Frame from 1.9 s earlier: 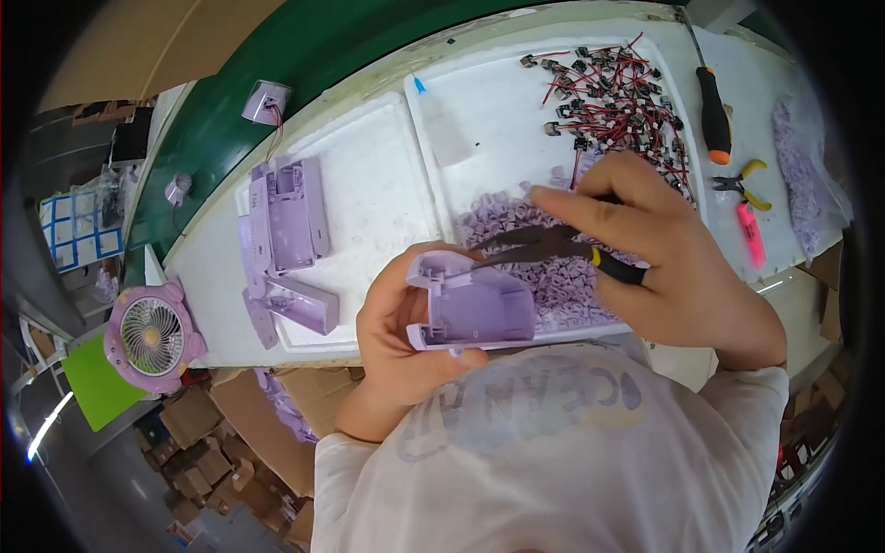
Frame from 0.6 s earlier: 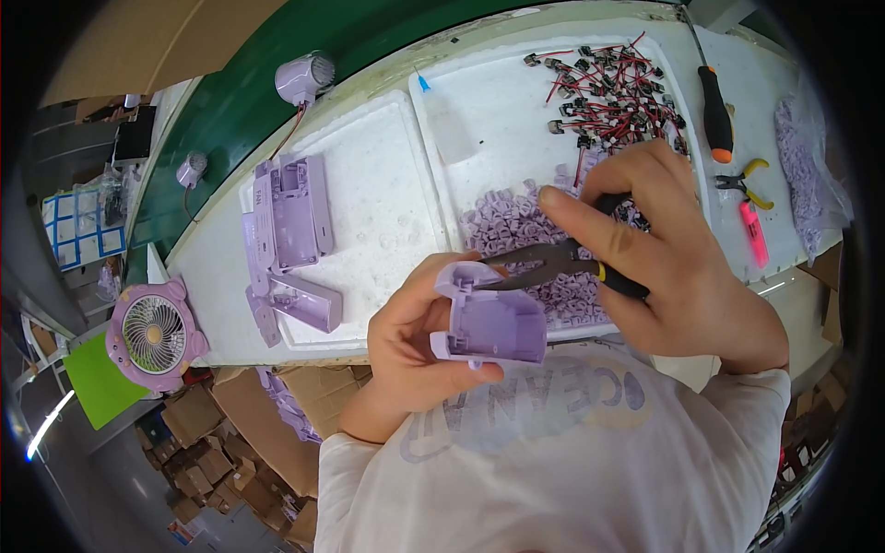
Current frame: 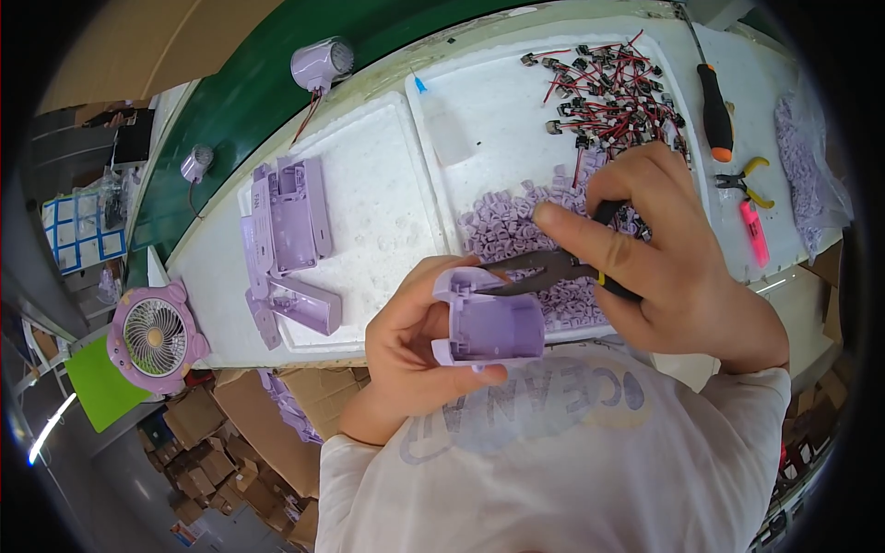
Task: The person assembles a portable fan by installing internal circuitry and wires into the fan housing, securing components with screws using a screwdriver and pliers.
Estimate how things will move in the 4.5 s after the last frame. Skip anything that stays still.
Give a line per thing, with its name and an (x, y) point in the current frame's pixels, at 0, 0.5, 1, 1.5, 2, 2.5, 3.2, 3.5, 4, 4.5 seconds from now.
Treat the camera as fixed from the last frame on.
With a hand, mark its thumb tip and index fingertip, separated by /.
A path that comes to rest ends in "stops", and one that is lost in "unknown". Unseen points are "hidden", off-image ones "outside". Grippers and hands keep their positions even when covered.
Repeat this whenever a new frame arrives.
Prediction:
purple fan housing shell: (489, 321) (493, 308) (486, 301) (462, 317) (451, 322) (453, 322) (456, 306) (462, 300) stops
black-handled pliers: (560, 267) (554, 261) (544, 241) (702, 111) (739, 101) (744, 119) stops
left hand: (504, 380)/(471, 262) (512, 361)/(472, 251) (485, 347)/(459, 231) (448, 356)/(442, 249) (435, 328)/(444, 265) (430, 338)/(439, 272) (423, 300)/(452, 255) (427, 283)/(458, 250) (427, 277)/(459, 247) (427, 279)/(464, 237)
right hand: (625, 269)/(556, 218) (616, 256)/(563, 210) (605, 257)/(550, 204) (724, 159)/(729, 107) (701, 108)/(710, 81) (551, 206)/(550, 193) (591, 166)/(590, 137) (580, 172)/(582, 157) (580, 168)/(578, 150) (550, 191)/(559, 178)

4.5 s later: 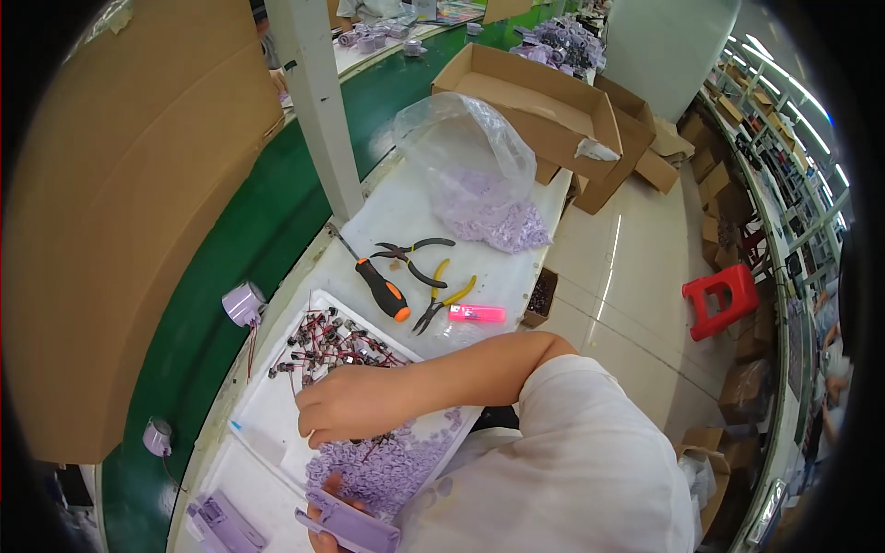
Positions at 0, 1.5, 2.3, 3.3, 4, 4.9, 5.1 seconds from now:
purple fan housing shell: (351, 524) (303, 544) (313, 541) (312, 538) (318, 517) (267, 528) (232, 491)
small circuit board with red wires: (304, 408) (324, 484) (299, 519) hidden hidden hidden hidden
left hand: (316, 528)/(326, 491) (296, 546)/(338, 481) (285, 528)/(337, 494) (297, 504)/(316, 484) (292, 489)/(312, 466) (278, 528)/(262, 495) (272, 522)/(279, 483)
right hand: (321, 448)/(323, 435) (336, 475)/(322, 479) (321, 506)/(301, 512) (318, 494)/(300, 501) (316, 478)/(297, 484) (333, 532)/(326, 522) (302, 511)/(295, 498)

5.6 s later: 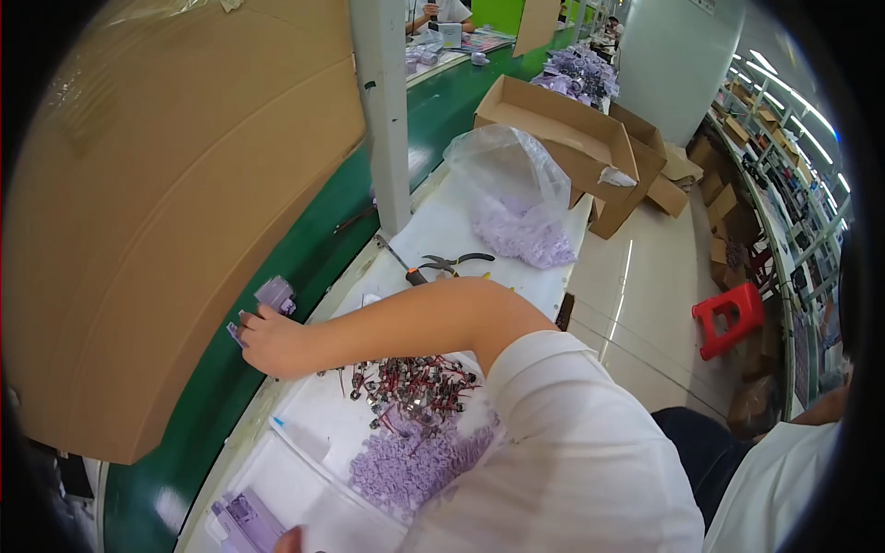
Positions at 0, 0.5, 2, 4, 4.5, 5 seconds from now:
purple fan housing shell: (238, 333) (347, 230) stops
purple fan housing shell: (231, 527) (241, 536) (316, 507) (350, 508) (373, 511) (372, 511)
left hand: (321, 543)/(316, 516) (290, 546)/outside outside/(278, 511) (354, 526)/(350, 483) (376, 531)/(366, 489) (375, 533)/(369, 491)
right hand: (270, 364)/(263, 355) (364, 439)/(352, 423) (367, 439)/(357, 427) (382, 453)/(371, 452) (391, 464)/(381, 467) (383, 435)/(371, 434)

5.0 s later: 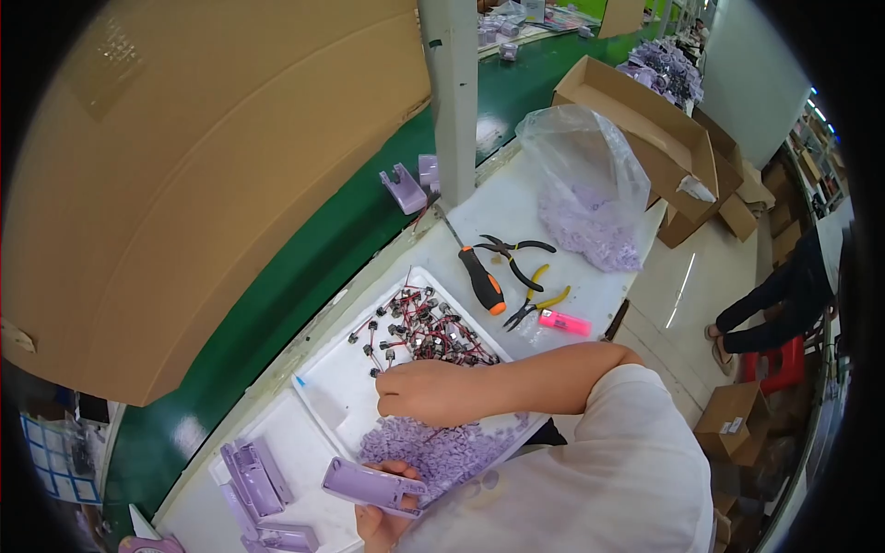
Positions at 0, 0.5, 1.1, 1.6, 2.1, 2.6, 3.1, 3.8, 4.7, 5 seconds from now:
purple fan housing shell: (373, 487) (366, 479) (362, 483) (359, 479) (352, 466) (357, 466) (352, 479) (398, 457) (408, 467) (405, 462)
small purple plastic clip: hidden hidden hidden (385, 412) (376, 425) (382, 407) (403, 452) (397, 425) (396, 455) (392, 450)
left hand: (369, 509)/(376, 465) (356, 499)/(370, 459) (346, 511)/(367, 456) (348, 502)/(379, 446) (327, 480)/(372, 429) (314, 460)/(375, 415) (365, 501)/(350, 439) (423, 512)/(382, 465) (449, 482)/(374, 440) (448, 475)/(370, 437)
right hand: (405, 413)/(393, 410) (413, 414)/(401, 406) (396, 378)/(393, 369) (402, 403)/(387, 403) (391, 417)/(376, 416) (394, 398)/(379, 399) (421, 450)/(400, 446) (412, 427)/(394, 422) (412, 451)/(400, 440) (409, 444)/(399, 432)

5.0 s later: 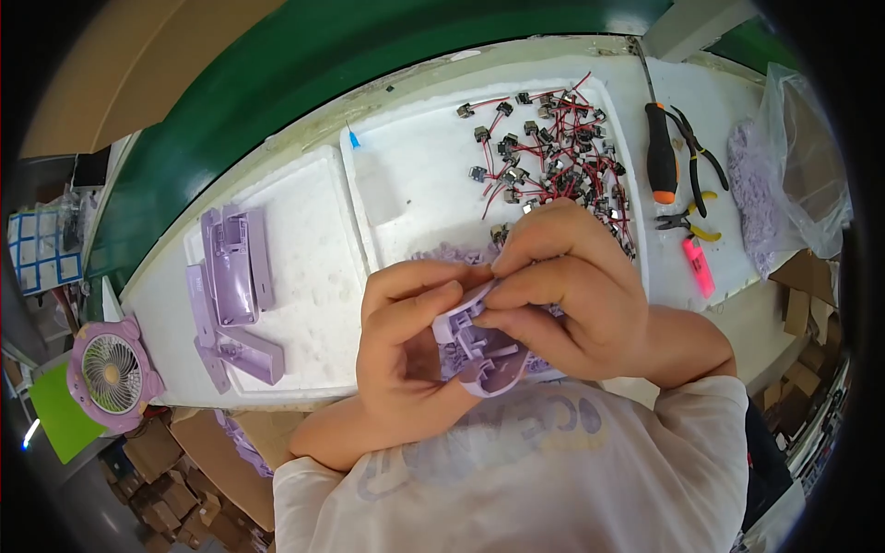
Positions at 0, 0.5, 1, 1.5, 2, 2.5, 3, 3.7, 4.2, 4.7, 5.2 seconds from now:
purple fan housing shell: (480, 346) (491, 314) (481, 314) (519, 308) (505, 356) (370, 261) (406, 272) (413, 255) (391, 252) (389, 274) (402, 346)
small purple plastic clip: (470, 317) (466, 271) hidden hidden hidden hidden hidden hidden hidden (519, 282) (486, 309)
left hand: (515, 381)/(455, 287) (500, 359)/(455, 246) (497, 352)/(438, 237) (492, 369)/(503, 274) (453, 369)/(548, 348) (358, 318)/(362, 237) (378, 294)/(464, 253) (385, 262)/(469, 235) (339, 270)/(460, 243) (410, 336)/(463, 253) (481, 412)/(445, 255)
right hand: (495, 315)/(503, 298) (491, 282)/(492, 263) (480, 292)/(478, 270) (473, 282)/(448, 269) (446, 310)/(415, 301) (484, 266)/(433, 218) (496, 294)/(472, 262) (515, 260)/(484, 231) (528, 270)/(505, 241) (536, 287)/(524, 262) (503, 314)/(501, 300)

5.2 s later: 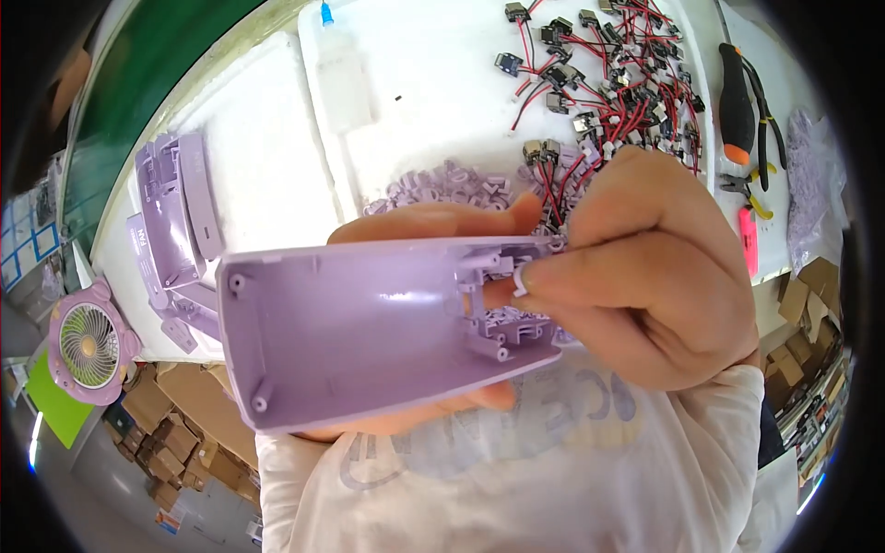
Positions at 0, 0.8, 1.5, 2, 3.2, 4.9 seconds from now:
black-handled pliers: (765, 118) (765, 118) (756, 91) (758, 113) hidden hidden
purple fan housing shell: (387, 329) (454, 383) (357, 262) (337, 278) (253, 276) (244, 284)
glue bottle with blue tip: (344, 80) (344, 80) (344, 80) (344, 80) (449, 56) (719, 141)
left hand: (498, 422)/(457, 184) (533, 377)/(490, 243) (378, 348)/(377, 216) (311, 344)/(367, 239) (222, 337)/(284, 220) (258, 375)/(263, 218)
right hand: (542, 285)/(554, 276) (553, 269)/(556, 253) (770, 136)/(761, 101) (778, 169)/(776, 155) unknown

